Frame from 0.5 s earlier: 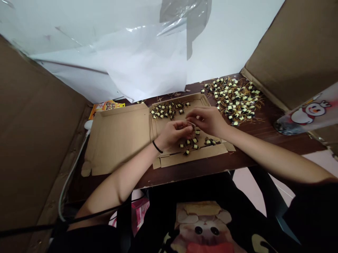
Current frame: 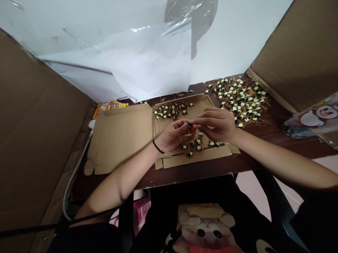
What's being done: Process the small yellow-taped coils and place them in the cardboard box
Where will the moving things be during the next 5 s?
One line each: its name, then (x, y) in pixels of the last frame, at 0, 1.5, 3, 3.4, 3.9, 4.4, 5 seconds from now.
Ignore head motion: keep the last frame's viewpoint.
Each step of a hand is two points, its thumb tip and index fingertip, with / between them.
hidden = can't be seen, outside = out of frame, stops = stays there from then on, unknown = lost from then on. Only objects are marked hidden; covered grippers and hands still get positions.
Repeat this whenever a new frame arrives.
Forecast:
small black coil with yellow tape and copper leads: (189, 125) (187, 129) (188, 120) (186, 120) (183, 120) (189, 121) (187, 120)
left hand: (189, 126)/(192, 124) (188, 130)/(189, 129) (189, 118)/(188, 121) (187, 117)/(184, 118) (183, 115)/(181, 120) (191, 124)/(190, 121) (190, 121)/(188, 120)
right hand: (195, 127)/(189, 126) (195, 134)/(188, 131) (193, 123)/(189, 124) (190, 121)/(190, 124) (188, 125)/(186, 129) (190, 121)/(186, 114) (188, 126)/(186, 114)

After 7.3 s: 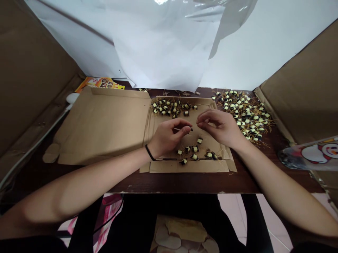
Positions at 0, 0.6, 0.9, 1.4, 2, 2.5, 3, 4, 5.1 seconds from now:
left hand: (192, 128)/(192, 128) (191, 127)/(189, 128) (190, 126)/(187, 127) (190, 124)/(188, 125) (188, 122)/(187, 123) (190, 125)/(193, 124) (191, 125)/(189, 123) (191, 126)/(190, 126) (193, 133)/(192, 130)
right hand: (197, 123)/(197, 125) (201, 125)/(199, 128) (200, 125)/(200, 128) (197, 127)/(196, 131) (200, 129)/(200, 134) (192, 128)/(192, 132) (201, 116)/(192, 124) (196, 123)/(198, 127) (198, 123)/(201, 128)

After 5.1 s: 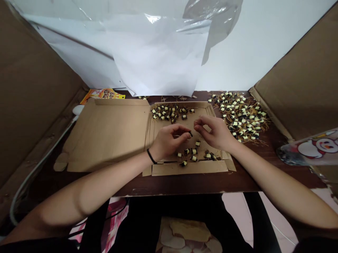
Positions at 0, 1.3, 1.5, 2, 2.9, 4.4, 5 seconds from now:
small black coil with yellow tape and copper leads: (190, 134) (190, 134) (190, 134) (188, 131) (191, 133) (195, 137) (187, 127)
left hand: (191, 135)/(190, 133) (191, 135)/(182, 130) (191, 134)/(180, 132) (188, 130)/(176, 130) (190, 132)/(177, 138) (198, 140)/(182, 144) (186, 124)/(178, 120)
right hand: (195, 126)/(198, 130) (193, 129)/(195, 132) (194, 129)/(196, 132) (190, 130)/(192, 134) (193, 128)/(195, 131) (197, 129)/(196, 131) (186, 132)/(188, 125)

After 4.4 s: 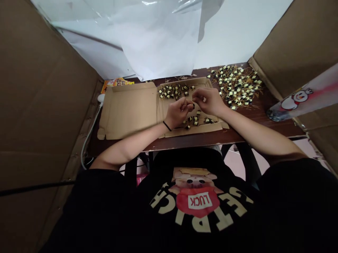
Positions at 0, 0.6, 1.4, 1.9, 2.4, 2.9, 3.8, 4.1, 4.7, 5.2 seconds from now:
small black coil with yellow tape and copper leads: (193, 105) (186, 99) (187, 99) (186, 99) (188, 102) (188, 103) (184, 99) (184, 98) (187, 103) (187, 95)
left hand: (195, 106)/(183, 112) (185, 97)/(179, 95) (188, 101)/(184, 96) (188, 98)/(182, 96) (190, 102)/(180, 99) (190, 102)/(181, 99) (187, 96)/(180, 97) (187, 96)/(180, 97) (187, 104)/(185, 103) (188, 94)/(188, 94)
right hand: (195, 99)/(194, 101) (185, 101)/(187, 97) (189, 98)/(189, 97) (188, 97)/(188, 100) (189, 99)/(191, 103) (190, 99)/(191, 102) (196, 88)/(201, 97) (193, 89)/(193, 89) (195, 91)/(198, 89) (189, 90)/(191, 94)

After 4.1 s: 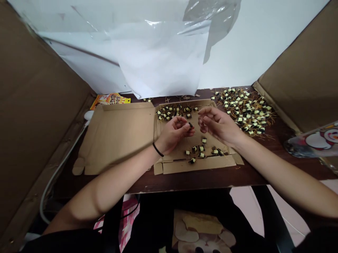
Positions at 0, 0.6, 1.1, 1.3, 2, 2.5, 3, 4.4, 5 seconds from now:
small black coil with yellow tape and copper leads: (191, 126) (192, 131) (195, 124) (195, 126) (193, 131) stops
left hand: (195, 124)/(185, 122) (193, 132)/(190, 129) (196, 123)/(196, 122) (198, 125)/(195, 127) (201, 126)/(195, 130) (206, 133)/(198, 137) (195, 125)/(186, 132) (202, 125)/(195, 131) (194, 121)/(187, 125)
right hand: (203, 117)/(201, 115) (204, 119)/(208, 116) (199, 119)/(199, 121) (195, 122)/(196, 122) (197, 125)/(197, 123) (208, 109)/(211, 114) (202, 116)/(207, 127) (196, 126)/(199, 136) (201, 118)/(201, 117)

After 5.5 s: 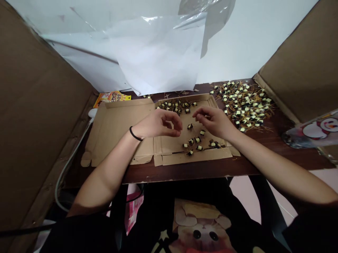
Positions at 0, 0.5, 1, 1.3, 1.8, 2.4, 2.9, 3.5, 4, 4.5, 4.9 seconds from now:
small black coil with yellow tape and copper leads: (190, 126) (190, 127) (187, 122) (186, 120) (189, 121) (187, 120) (186, 120) (189, 122) (189, 121) stops
left hand: (182, 135)/(180, 131) (182, 132)/(184, 132) (189, 117)/(191, 125) (188, 119)/(187, 121) (189, 123)/(190, 121) (189, 121)/(186, 120) (190, 121)/(187, 120) (192, 122)/(189, 122) (191, 122)/(192, 117) (191, 121)/(190, 117) (191, 121)/(188, 120)
right hand: (196, 116)/(193, 118) (193, 128)/(187, 128) (190, 123)/(187, 123) (198, 116)/(191, 118) (190, 121)/(190, 120) (191, 122)/(193, 125) (193, 121)/(199, 123) (188, 125)/(190, 116) (187, 125)/(189, 116) (194, 114)/(191, 114) (194, 119)/(197, 120)

